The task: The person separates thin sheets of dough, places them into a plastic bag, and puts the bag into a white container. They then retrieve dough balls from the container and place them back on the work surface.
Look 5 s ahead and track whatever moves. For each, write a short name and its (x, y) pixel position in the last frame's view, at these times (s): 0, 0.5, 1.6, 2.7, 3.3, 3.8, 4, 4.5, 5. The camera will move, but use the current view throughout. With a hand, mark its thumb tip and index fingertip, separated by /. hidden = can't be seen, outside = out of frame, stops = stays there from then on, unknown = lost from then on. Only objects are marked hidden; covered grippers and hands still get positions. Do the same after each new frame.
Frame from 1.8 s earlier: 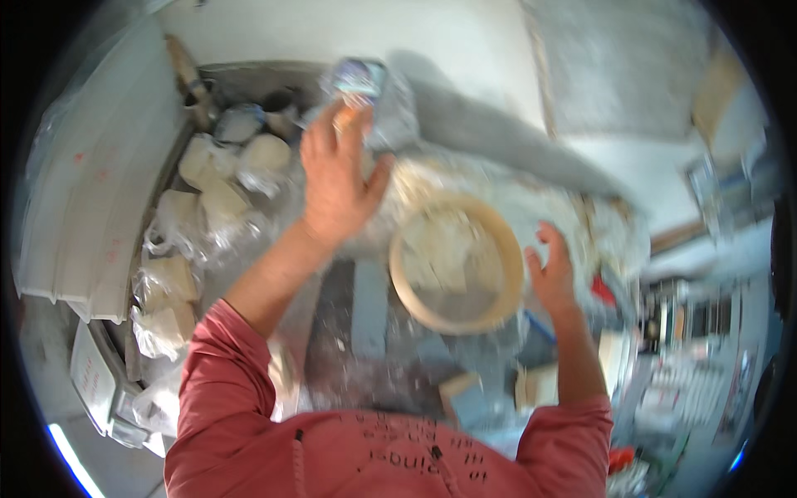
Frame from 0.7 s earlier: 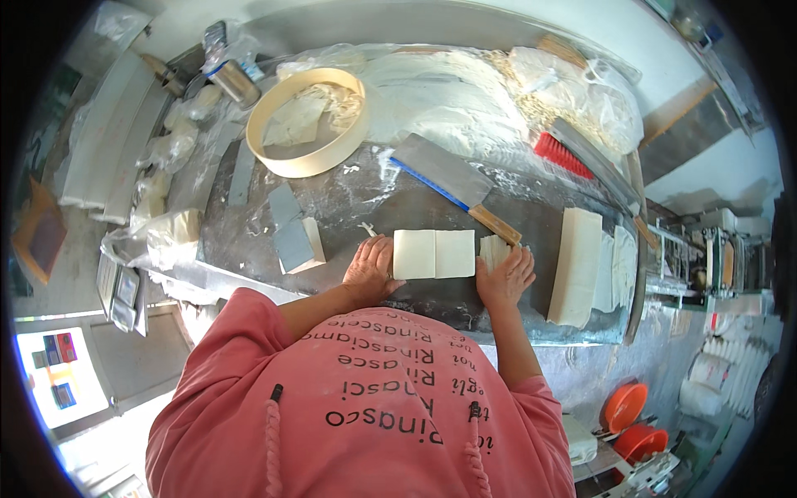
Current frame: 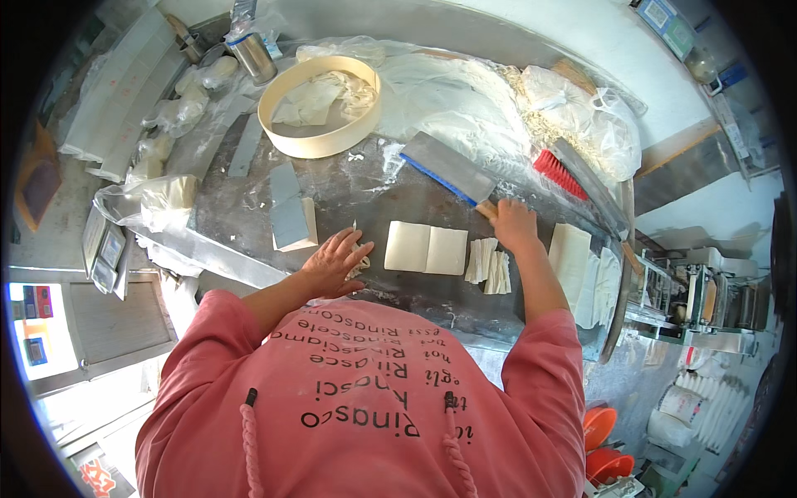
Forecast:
cleaver with wooden handle and blue spine: (453, 174) (466, 171) (466, 171) (466, 171) (497, 193) (506, 196) stops
bunch of trimmed dough strips: (488, 265) (481, 249) (321, 91) (321, 91) (321, 91) hidden hidden hidden hidden
small clump of dough scraps: (359, 265) (364, 247) hidden hidden hidden hidden hidden hidden hidden
stack of square dough sheets: (447, 250) (447, 250) (447, 250) (447, 250) (447, 250) (452, 243) (449, 190) (428, 177) (424, 162)
left hand: (361, 284)/(370, 246) (358, 254)/(361, 247) (411, 210)/(410, 206) (388, 155)/(386, 152) (427, 238)/(427, 229) (466, 240)/(475, 218) (451, 195)/(445, 178) (458, 176)/(443, 173) (452, 167)/(442, 136)
right hand: (494, 219)/(504, 209) (474, 269)/(482, 239) (481, 198)/(477, 197) (496, 248)/(497, 239) (512, 246)/(520, 240) (480, 251)/(463, 253) (486, 192)/(480, 202) (459, 171)/(447, 200) (454, 167)/(438, 170)

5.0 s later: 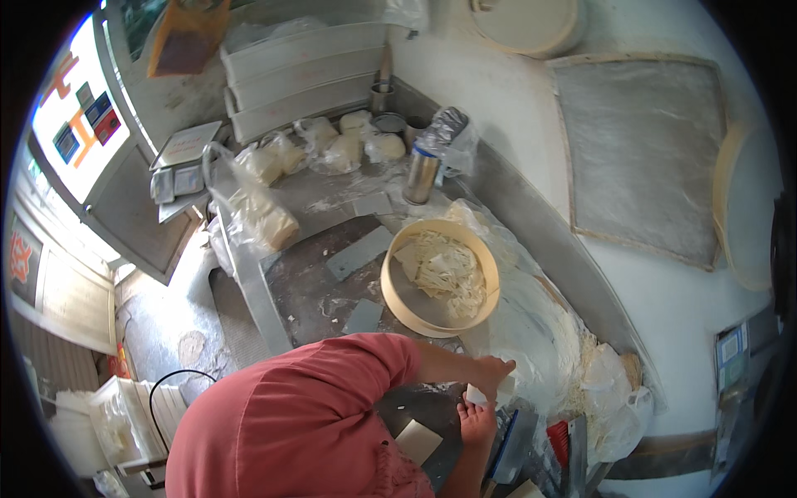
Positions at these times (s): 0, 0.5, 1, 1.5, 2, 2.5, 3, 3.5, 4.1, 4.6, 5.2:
stack of square dough sheets: (479, 393) (464, 396) (454, 402) (477, 401) (495, 425) (486, 429) (483, 432) (482, 429) (480, 435) (480, 431) (473, 427)
left hand: (493, 403)/(505, 370) (465, 362)/(472, 378) (460, 356)/(479, 380) (453, 351)/(468, 378) (481, 405)/(498, 386) (463, 416)/(490, 384) (458, 420)/(490, 387) (454, 416)/(482, 380) (472, 420)/(501, 395) (450, 413)/(479, 378) (455, 400)/(471, 372)
right hand: (494, 401)/(481, 391) (484, 374)/(494, 373) (473, 381)/(478, 382) (504, 389)/(495, 381) (510, 404)/(492, 384) (509, 409)/(495, 389) (504, 416)/(490, 393) (506, 409)/(491, 387) (488, 410)/(471, 390) (499, 415)/(490, 389) (501, 405)/(483, 385)

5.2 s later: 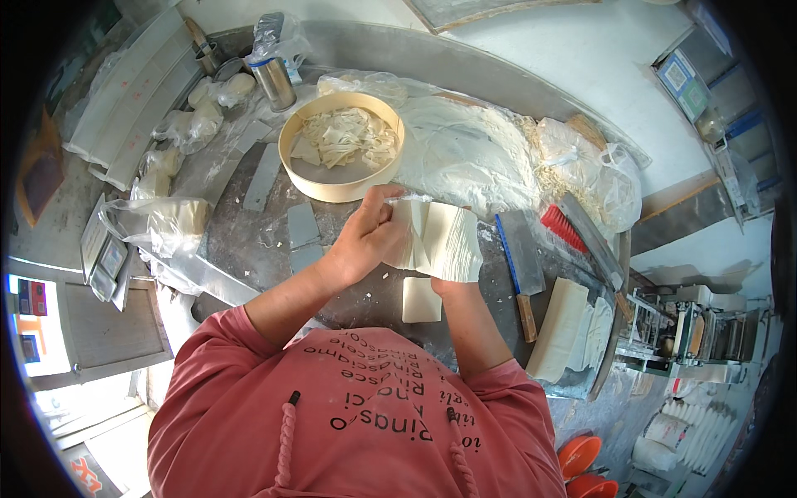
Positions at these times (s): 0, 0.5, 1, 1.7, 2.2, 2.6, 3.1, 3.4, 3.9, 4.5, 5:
stack of square dough sheets: (438, 239) (434, 239) (431, 240) (417, 240) (453, 241) (461, 280) (417, 307) (319, 267) (196, 227) (239, 222) (272, 219)
left hand: (402, 225)/(402, 191) (413, 235)/(398, 193) (398, 224)/(396, 200) (381, 194)/(428, 205) (419, 218)/(432, 189) (448, 272)/(474, 224) (390, 311)/(414, 270) (284, 281)/(268, 275) (178, 225)/(177, 229) (214, 236)/(208, 226) (234, 209)/(232, 208)
right hand: (463, 210)/(434, 203) (443, 212)/(433, 204) (451, 205)/(439, 208) (429, 201)/(420, 212) (465, 213)/(441, 203) (466, 247)/(434, 231) (418, 282)/(386, 278) (317, 240)/(296, 232) (201, 214)/(186, 218) (228, 215)/(225, 204) (256, 217)/(257, 210)

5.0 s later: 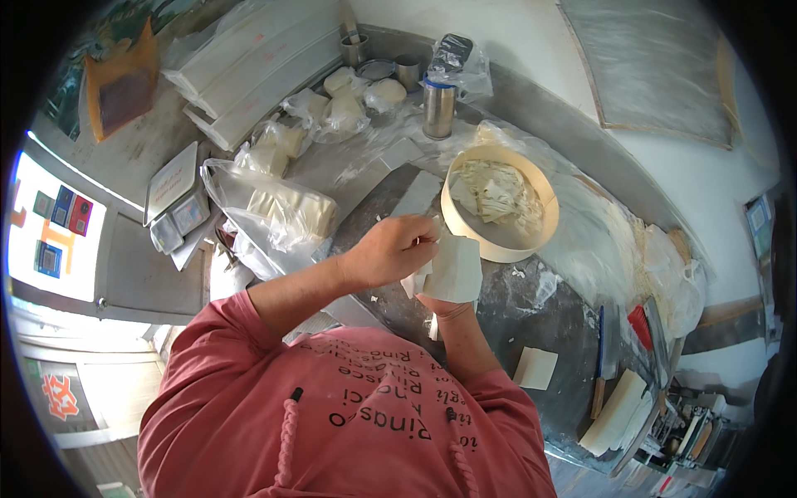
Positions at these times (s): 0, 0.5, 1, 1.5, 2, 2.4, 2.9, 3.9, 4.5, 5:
stack of square dough sheets: (452, 268) (471, 269) (451, 266) (366, 246) (281, 201) (301, 210) (271, 198) (253, 201) (277, 207) (278, 207)
left hand: (431, 250)/(426, 246) (447, 211)/(445, 217) (422, 242)/(417, 231) (350, 209)/(363, 218) (267, 171)/(283, 186) (291, 198)/(298, 204) (266, 200)/(261, 183) (224, 184)/(203, 181) (216, 180)/(226, 182) (217, 178)/(229, 179)
right hand: (424, 255)/(421, 245) (459, 243)/(442, 240) (445, 253)/(434, 243) (356, 225)/(378, 216) (288, 169)/(294, 184) (306, 188)/(319, 202) (272, 208)/(286, 192) (298, 244)/(294, 235) (292, 202)/(300, 189) (288, 207)/(298, 197)

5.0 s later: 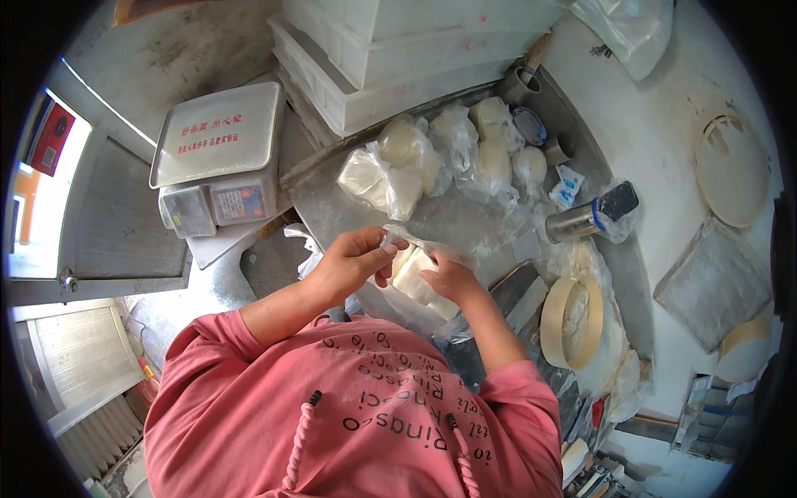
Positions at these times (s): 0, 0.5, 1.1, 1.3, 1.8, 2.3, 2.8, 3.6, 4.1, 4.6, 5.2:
left hand: (394, 245)/(406, 249) (390, 236)/(404, 226) (399, 235)/(412, 238) (383, 241)/(396, 246) (397, 242)/(410, 246) (399, 247)/(414, 248) (413, 250)/(423, 258) (457, 272)/(445, 275) (460, 287)/(463, 272) (417, 281)/(424, 274) (411, 228)/(413, 227)
right hand: (422, 274)/(432, 260) (404, 259)/(404, 240) (401, 245)/(402, 227) (426, 268)/(434, 256) (420, 271)/(429, 267) (463, 294)/(466, 284) (445, 285)/(452, 280) (466, 284)/(479, 256) (420, 277)/(414, 263) (444, 280)/(441, 272) (430, 312)/(426, 303)

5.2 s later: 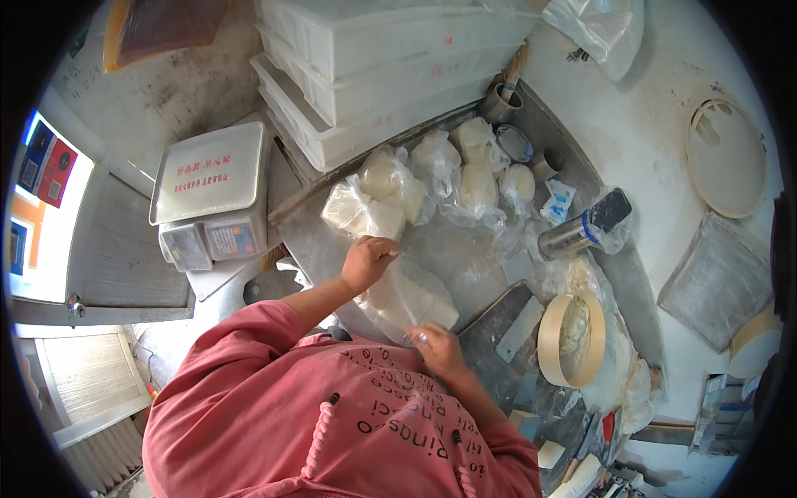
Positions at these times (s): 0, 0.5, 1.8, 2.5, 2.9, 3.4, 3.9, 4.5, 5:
clear plastic bag of dough sheet stacks: (405, 299) (407, 306) (414, 292) hidden hidden (191, 358) (144, 465) (150, 469) (149, 472)
small clear bag of dough: hidden hidden hidden outside outside outside outside outside (191, 490)
left hand: (395, 257)/(397, 255) (398, 268)/(406, 274) (417, 272)/(414, 267) (298, 473)/(299, 473) (296, 483)/(301, 484) (247, 481)/(252, 480) outside outside (192, 492)/(199, 495)
right hand: (416, 339)/(412, 330) (397, 303)/(396, 285) (428, 278)/(428, 272) (353, 281)/(357, 266) (262, 328)/(263, 318) (188, 351)/(188, 347) (128, 457)/(125, 455) (139, 464)/(138, 464) (136, 468)/(136, 467)

